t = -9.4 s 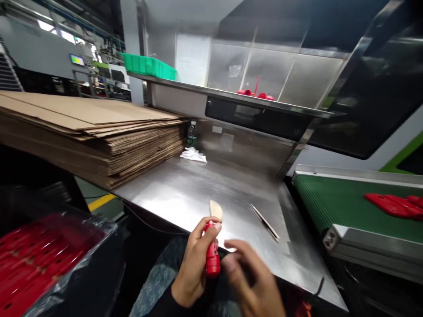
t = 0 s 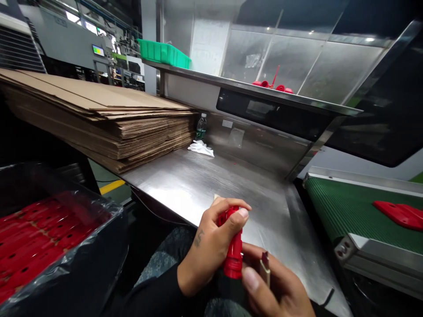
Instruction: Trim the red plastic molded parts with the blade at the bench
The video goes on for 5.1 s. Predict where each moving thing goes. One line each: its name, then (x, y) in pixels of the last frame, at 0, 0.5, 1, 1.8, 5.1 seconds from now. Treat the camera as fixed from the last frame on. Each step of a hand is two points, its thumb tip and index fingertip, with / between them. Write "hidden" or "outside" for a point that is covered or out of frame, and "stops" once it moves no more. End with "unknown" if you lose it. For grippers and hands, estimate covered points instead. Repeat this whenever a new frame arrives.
red plastic molded part: (232, 244) (224, 232) (196, 232) (183, 233) (173, 241)
slim metal blade knife: hidden hidden (253, 241) (252, 206) (252, 206)
beige half-round pad: hidden hidden (218, 204) (209, 215) (216, 204)
left hand: (247, 210)/(252, 209) (240, 203)/(241, 196) (187, 211)/(204, 211) (176, 211)/(192, 209) (148, 209)/(194, 210)

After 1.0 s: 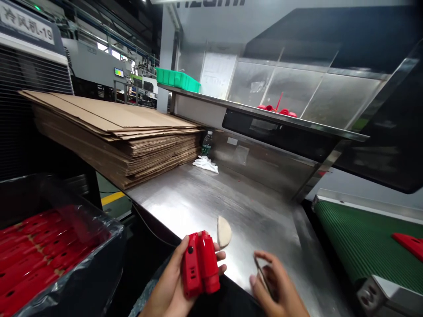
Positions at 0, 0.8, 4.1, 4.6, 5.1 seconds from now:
red plastic molded part: (200, 263) (187, 265) (178, 280) (220, 269) (211, 251)
slim metal blade knife: (263, 276) (260, 232) stops
beige half-round pad: (224, 231) (214, 243) (221, 227) stops
left hand: (192, 238)/(210, 238) (181, 239)/(197, 235) (155, 240)/(201, 241) (204, 232)/(235, 240) (200, 223)/(227, 227)
right hand: (252, 269)/(252, 254) (219, 252)/(224, 252) (243, 285)/(241, 274) unknown

